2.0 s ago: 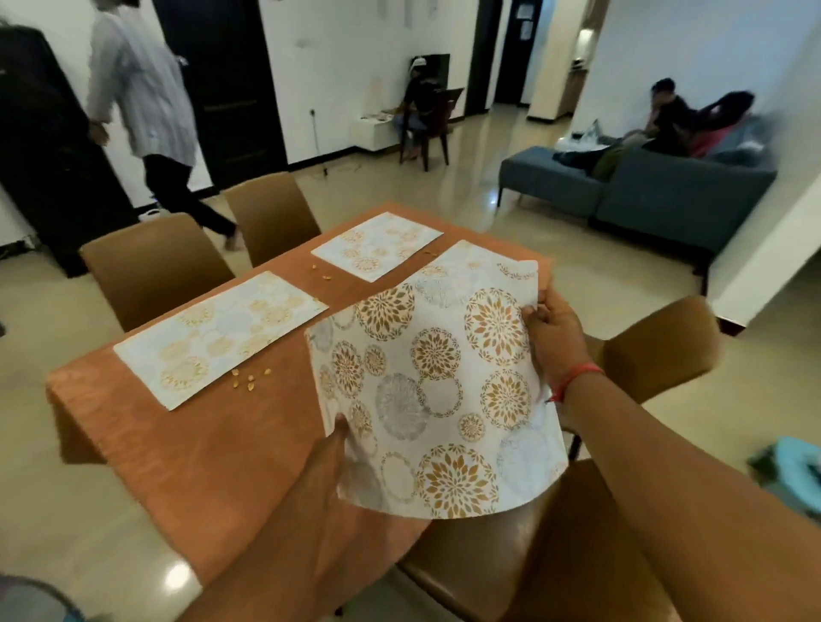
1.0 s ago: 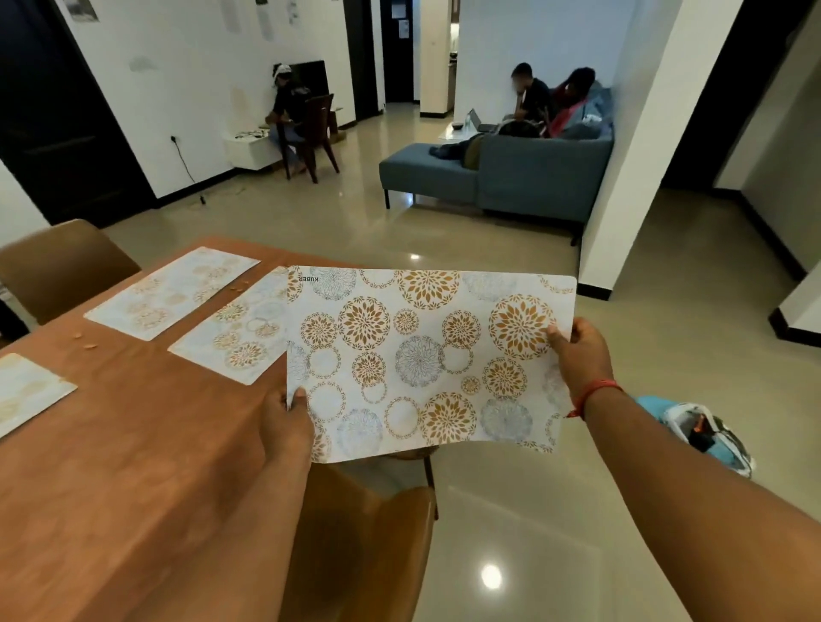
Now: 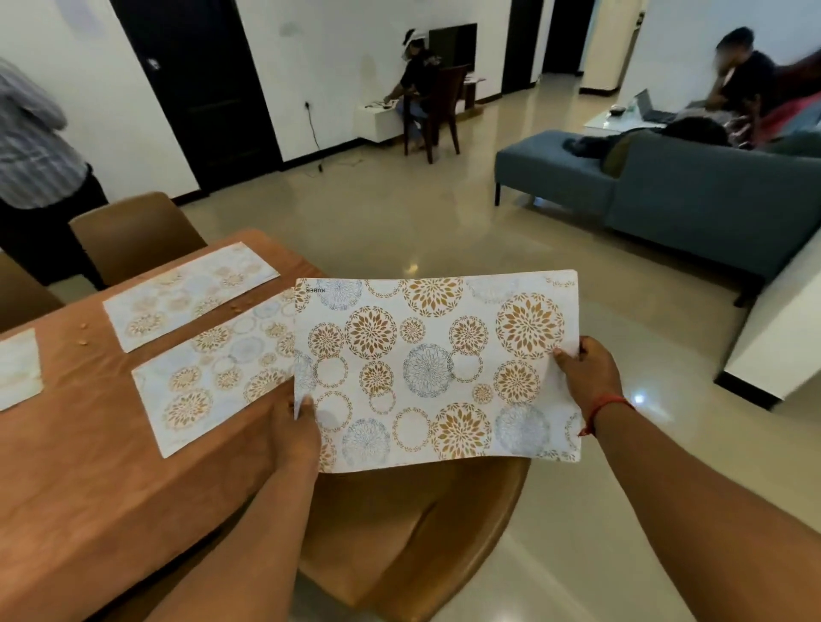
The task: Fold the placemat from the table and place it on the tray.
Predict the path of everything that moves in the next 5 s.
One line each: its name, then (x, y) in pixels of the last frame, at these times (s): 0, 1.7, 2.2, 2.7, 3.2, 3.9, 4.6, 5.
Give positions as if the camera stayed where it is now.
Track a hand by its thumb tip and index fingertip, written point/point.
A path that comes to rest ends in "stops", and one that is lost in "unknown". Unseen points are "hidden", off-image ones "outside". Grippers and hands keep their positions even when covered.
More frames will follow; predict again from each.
white patterned placemat: (436, 369) (336, 270) (291, 267) (241, 305) (233, 329) (244, 340) (253, 340) (251, 338)
white patterned placemat: (224, 369) (224, 369) (224, 369) (224, 369) (224, 369) (224, 369) (287, 329) (315, 311)
left hand: (305, 394)/(305, 391) (286, 323)/(274, 322) (267, 298)/(242, 296) (215, 333)/(174, 332) (261, 344)/(246, 367) (294, 357)/(302, 374) (303, 362)/(303, 367) (295, 358)/(292, 370)
right hand: (557, 347)/(558, 345) (377, 239)/(371, 238) (318, 247)/(314, 246) (283, 285)/(279, 288) (244, 282)/(242, 279) (259, 294)/(248, 299) (275, 290)/(271, 293) (274, 292)/(272, 297)

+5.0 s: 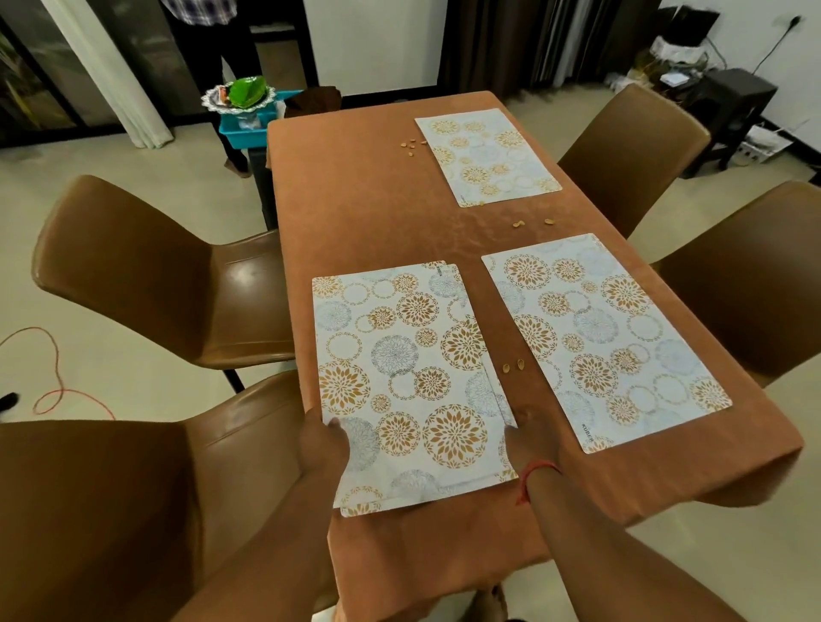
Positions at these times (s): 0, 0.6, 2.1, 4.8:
white patterned placemat: (400, 372) (414, 349) (437, 325) (524, 306)
white patterned placemat: (443, 487) (464, 465) (500, 465) hidden
left hand: (332, 419)/(328, 413) (334, 394)/(336, 393) (415, 306)/(394, 288) (574, 283)/(596, 249)
right hand: (514, 429)/(508, 423) (498, 386)/(495, 390) (497, 399)/(484, 403) (534, 372)/(512, 392)

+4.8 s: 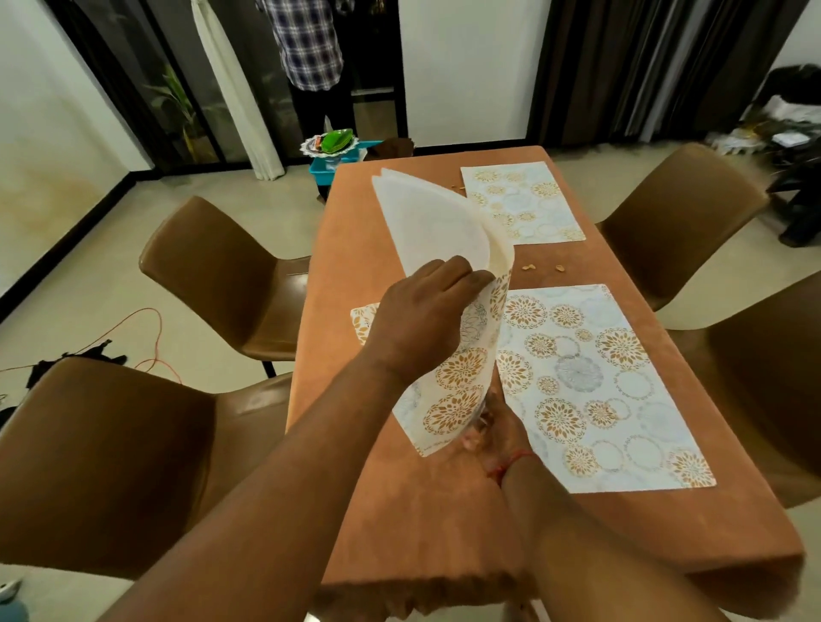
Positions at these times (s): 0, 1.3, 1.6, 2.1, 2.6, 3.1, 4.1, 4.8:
white patterned placemat: (462, 327) (579, 379) (582, 375) (632, 346) outside outside outside outside
left hand: (463, 301)/(482, 274) (521, 436)/(498, 423) (530, 407)/(515, 408) (554, 361)/(552, 363) (799, 367)/(793, 360) outside outside (818, 117)/(811, 115)
right hand: (487, 398)/(472, 417) (661, 394)/(676, 392) (664, 390)/(673, 386) (726, 391)/(721, 382) outside outside outside outside

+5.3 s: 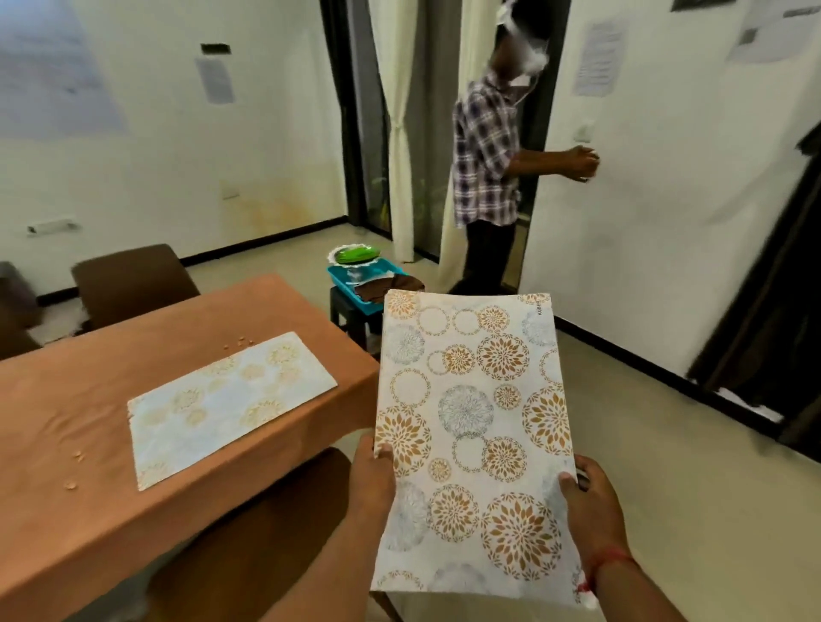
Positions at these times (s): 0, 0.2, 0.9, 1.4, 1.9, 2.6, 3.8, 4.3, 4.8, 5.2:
white patterned placemat: (470, 430) (454, 371) (358, 304) (286, 333) (255, 374) (246, 375) (225, 322) (214, 314) (204, 309) (208, 295)
left hand: (386, 446)/(392, 430) (386, 400)/(389, 387) (321, 337)/(310, 337) (273, 373)/(252, 379) (265, 422)/(253, 434) (272, 402)/(259, 418) (198, 354)/(186, 367) (191, 337)/(170, 348) (195, 337)/(177, 337) (194, 335)/(177, 327)
right hand: (565, 473)/(560, 458) (534, 392)/(529, 381) (409, 293)/(404, 290) (322, 305)/(315, 306) (276, 325)/(265, 328) (253, 336)/(244, 343) (206, 288)/(212, 295) (210, 286)/(205, 294) (209, 288)/(206, 294) (232, 276)/(222, 275)

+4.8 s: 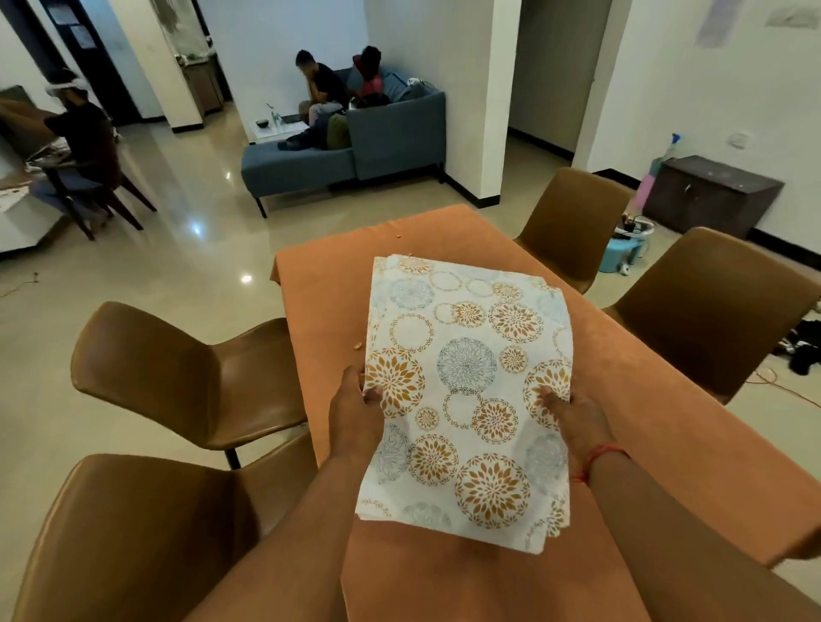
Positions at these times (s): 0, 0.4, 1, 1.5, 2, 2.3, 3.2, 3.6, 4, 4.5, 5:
white patterned placemat: (464, 387) (488, 387) outside hidden hidden hidden hidden hidden hidden hidden outside
left hand: (375, 388)/(372, 367) (396, 386)/(401, 362) (554, 586)/(600, 537) outside unknown
right hand: (539, 385)/(538, 383) (571, 415)/(573, 398) outside unknown

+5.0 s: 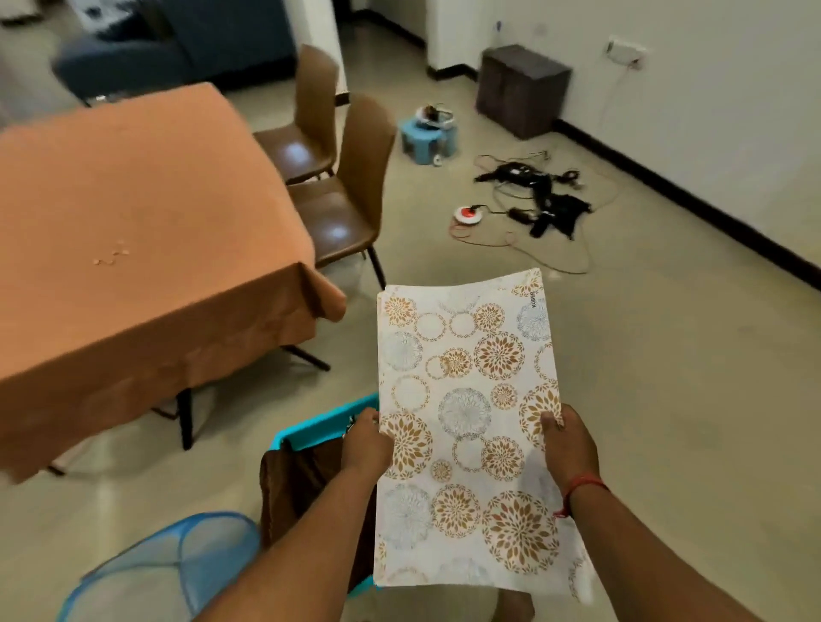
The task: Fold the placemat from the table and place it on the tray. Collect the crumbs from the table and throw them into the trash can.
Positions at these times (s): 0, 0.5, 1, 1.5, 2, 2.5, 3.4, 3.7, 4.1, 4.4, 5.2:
white patterned placemat: (467, 426) (447, 441) (448, 452) (448, 453) (447, 453) (449, 448) (364, 404) stops
left hand: (386, 438)/(387, 422) (398, 455)/(399, 451) (406, 463)/(400, 468) (404, 469)/(397, 477) (396, 463)/(377, 466) (413, 433)/(378, 413) (566, 293)/(521, 250) (647, 220)/(599, 188) (592, 187)/(553, 163) (510, 127)/(476, 107) (300, 129)/(261, 133)
right hand: (547, 412)/(539, 413) (505, 392)/(501, 395) (509, 414)/(509, 407) (507, 415)/(507, 400) (505, 411)/(511, 397) (484, 394)/(494, 374) (596, 281)/(600, 237) (660, 225)/(653, 189) (610, 181)/(599, 153) (528, 113)/(521, 88) (312, 114)/(288, 98)

